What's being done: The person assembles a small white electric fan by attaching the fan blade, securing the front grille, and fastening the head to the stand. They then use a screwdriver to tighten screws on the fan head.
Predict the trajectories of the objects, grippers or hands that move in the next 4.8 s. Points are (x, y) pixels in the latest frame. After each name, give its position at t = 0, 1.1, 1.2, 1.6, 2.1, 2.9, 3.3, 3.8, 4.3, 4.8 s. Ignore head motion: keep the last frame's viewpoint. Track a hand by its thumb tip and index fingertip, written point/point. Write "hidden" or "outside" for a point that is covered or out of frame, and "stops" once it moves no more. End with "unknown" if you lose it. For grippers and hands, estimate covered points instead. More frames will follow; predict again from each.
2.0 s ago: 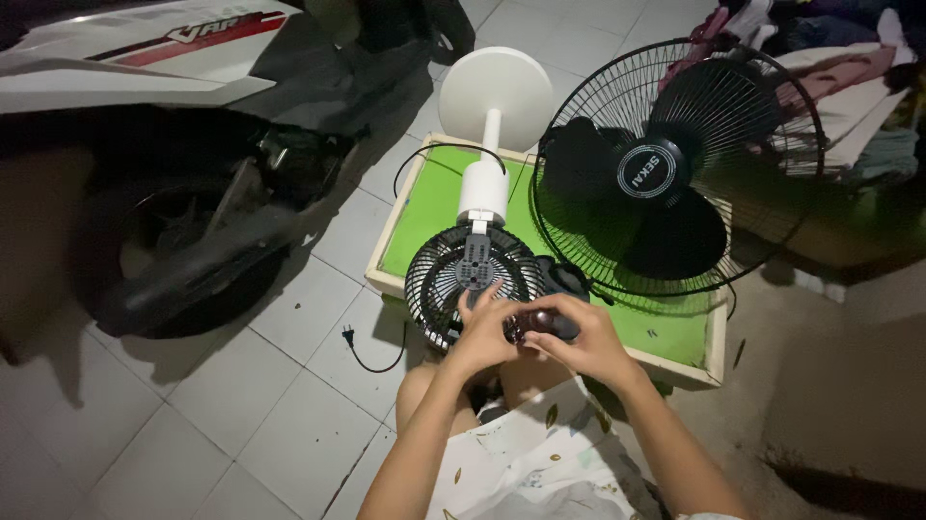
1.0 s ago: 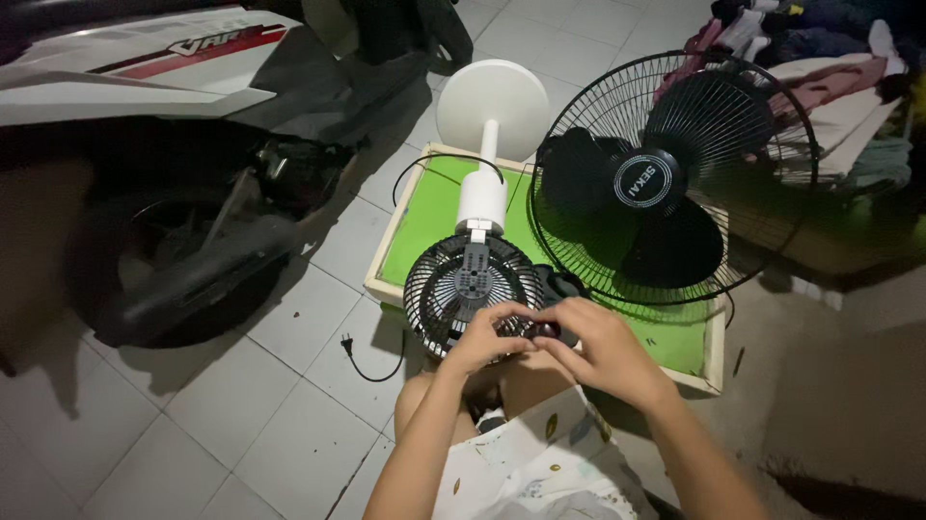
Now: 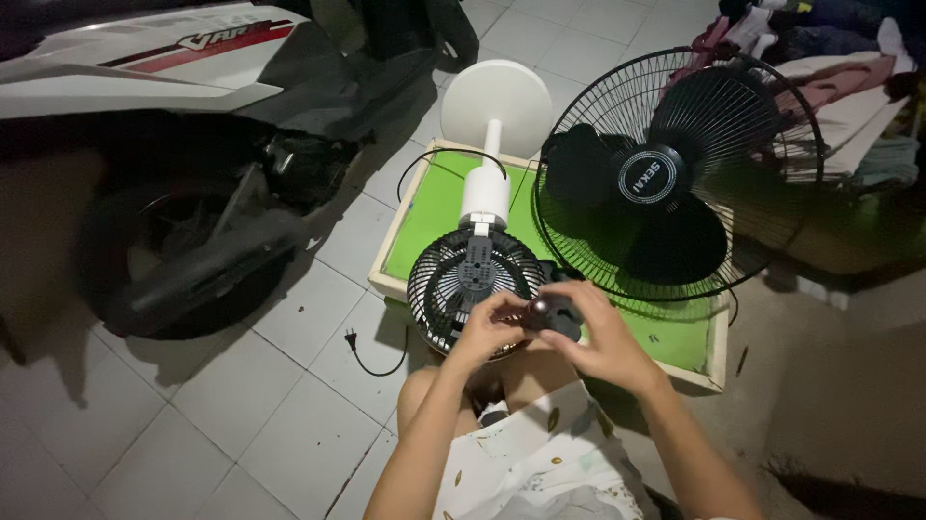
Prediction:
screwdriver with red and black handle: (538, 312) (538, 324) (541, 324) (539, 332) (530, 312) (537, 309) (539, 314) (531, 317) (565, 311) (551, 316)
left hand: (530, 336)/(528, 310) (535, 344)/(533, 313) (539, 348)/(533, 316) (536, 348)/(539, 320) (524, 334)/(525, 307) (508, 353)/(525, 306) stops
right hand: (543, 338)/(548, 296) (547, 344)/(547, 309) (540, 340)/(557, 310) (542, 341)/(537, 316) (532, 328)/(523, 293) (543, 326)/(529, 293) (530, 331)/(539, 304) (542, 335)/(520, 305) (572, 326)/(559, 295) (561, 333)/(542, 302)

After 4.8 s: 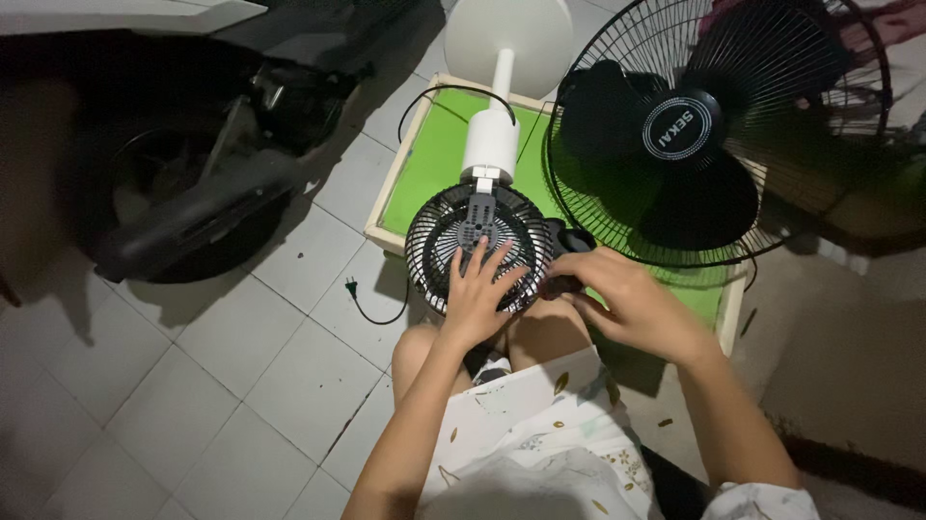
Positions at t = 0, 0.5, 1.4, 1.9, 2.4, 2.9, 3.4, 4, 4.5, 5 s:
screwdriver with red and black handle: (560, 285) (543, 271) (541, 278) (535, 286) (542, 283) (539, 291) (542, 286) (547, 281) (549, 284) (543, 293)
left hand: (511, 312)/(525, 271) (508, 313)/(525, 270) (532, 305)/(539, 268) (536, 307)/(537, 279) (536, 307)/(539, 284) (529, 305)/(536, 281) (532, 306)/(537, 281) (513, 314)/(525, 268) (510, 308)/(531, 269) (527, 308)/(531, 278)
right hand: (570, 303)/(551, 269) (544, 286)/(537, 254) (523, 275)/(552, 270) (540, 304)/(531, 275) (544, 303)/(535, 264) (541, 305)/(530, 267) (540, 303)/(529, 263) (522, 279)/(550, 272) (537, 305)/(542, 267) (531, 311)/(540, 277)

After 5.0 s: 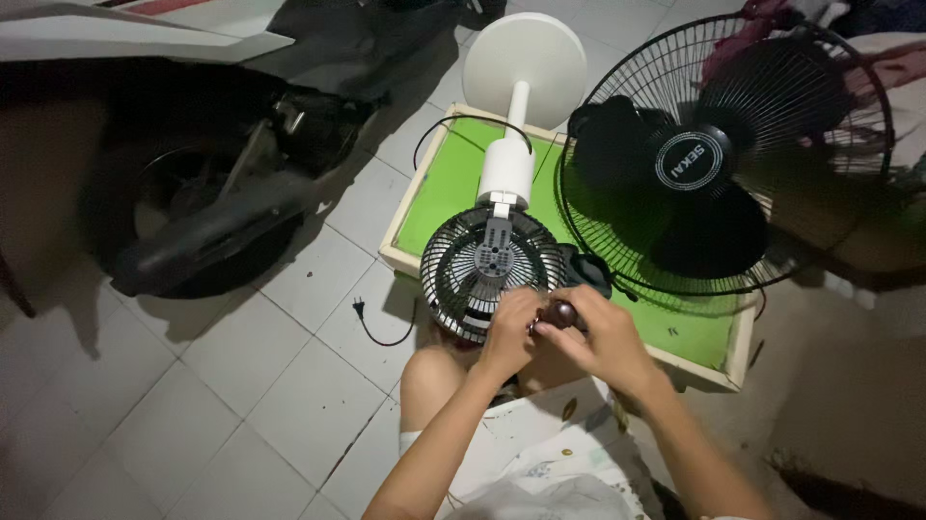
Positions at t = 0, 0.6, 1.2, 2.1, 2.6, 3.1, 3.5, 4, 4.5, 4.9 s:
screwdriver with red and black handle: (557, 313) (557, 306) (557, 309) (552, 308) (551, 306) (552, 307) (552, 304) (563, 296) (756, 293) (711, 337)
left hand: (538, 328)/(543, 298) (551, 326)/(547, 299) (551, 326)/(547, 300) (547, 327)/(543, 306) (543, 324)/(545, 299) (546, 328)/(545, 301) (545, 322)/(546, 297) (526, 331)/(539, 276) (582, 310)/(548, 275) (586, 302)/(560, 263)
right hand: (545, 331)/(554, 298) (549, 320)/(563, 287) (548, 322)/(556, 286) (551, 318)/(564, 292) (554, 324)/(562, 289) (554, 322)/(558, 289) (549, 319)/(559, 285) (555, 314)/(559, 274) (778, 294)/(792, 272) (685, 333)/(698, 318)

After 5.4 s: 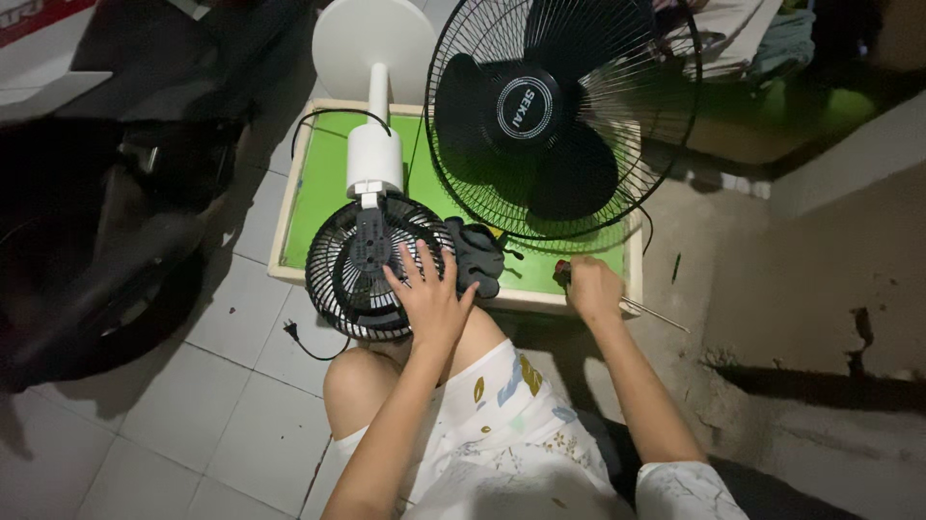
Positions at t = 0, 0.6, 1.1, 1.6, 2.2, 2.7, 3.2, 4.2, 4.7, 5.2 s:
screwdriver with red and black handle: (590, 285) (518, 266) (411, 294) (412, 292) (512, 261) (502, 260) (502, 264) (498, 264) (528, 247) (556, 210)
small screw: hidden hidden (400, 295) (401, 290) (415, 305) (414, 297) (414, 298) (414, 294) (416, 284) hidden
left hand: (475, 286)/(444, 250) (431, 281)/(420, 257) (403, 296)/(407, 287) (401, 297)/(403, 291) (409, 307)/(405, 301) (411, 306)/(408, 300) (410, 305)/(408, 298) (410, 300)/(407, 294) (420, 294)/(412, 275) (431, 243)/(407, 240)
right hand: (576, 279)/(579, 270) (508, 278)/(513, 254) (397, 304)/(388, 283) (398, 302)/(390, 279) (544, 223)/(529, 243) (531, 226)/(517, 246) (534, 231)/(518, 250) (517, 237)/(510, 251) (563, 218)/(539, 233) (589, 186)/(577, 195)

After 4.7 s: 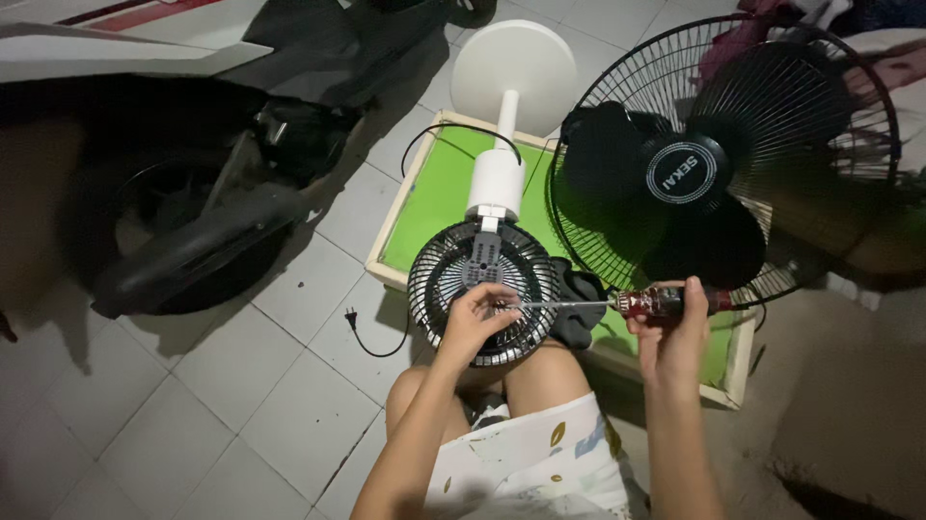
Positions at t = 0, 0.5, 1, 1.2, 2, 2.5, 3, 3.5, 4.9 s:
screwdriver with red and black handle: (648, 302) (683, 271) (649, 226) (623, 221) (607, 222) (577, 227) (553, 231) (547, 228) (575, 191)
left hand: (516, 317)/(512, 296) (538, 269)/(515, 260) (543, 265)/(525, 232) (541, 267)/(518, 251) (536, 273)/(512, 251) (532, 279)/(512, 254) (533, 281)/(512, 257) (535, 281)/(513, 260) (536, 272)/(517, 251)
right hand: (698, 283)/(664, 291) (730, 256)/(710, 260) (647, 213)/(651, 218) (610, 212)/(622, 209) (589, 215)/(607, 209) (553, 226)/(574, 213) (528, 231)/(551, 214) (526, 229)/(548, 214) (549, 192)/(567, 199)

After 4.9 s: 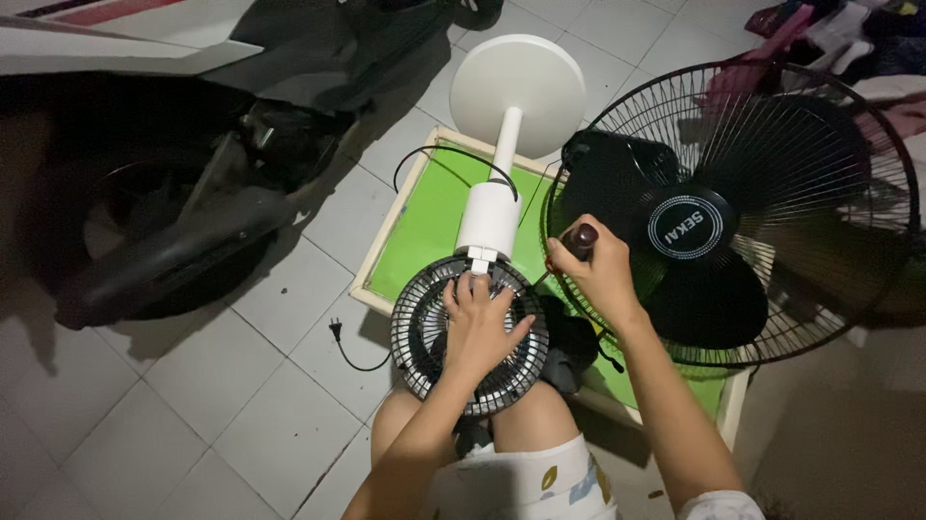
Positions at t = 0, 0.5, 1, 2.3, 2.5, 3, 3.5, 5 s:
screwdriver with red and black handle: (576, 243) (548, 249) (550, 269) stops
left hand: (529, 319)/(510, 294) (530, 319)/(507, 296) (548, 286)/(542, 254) (546, 288)/(534, 265) (542, 291)/(536, 265) (543, 287)/(538, 260) (541, 290)/(539, 261) (538, 292)/(537, 265)
right hand: (547, 242)/(566, 249) (524, 256)/(549, 251) (527, 262)/(556, 262) (548, 271)/(547, 237) (541, 265)/(555, 241) (549, 259)/(580, 242) (549, 268)/(564, 243) (554, 275)/(556, 246)

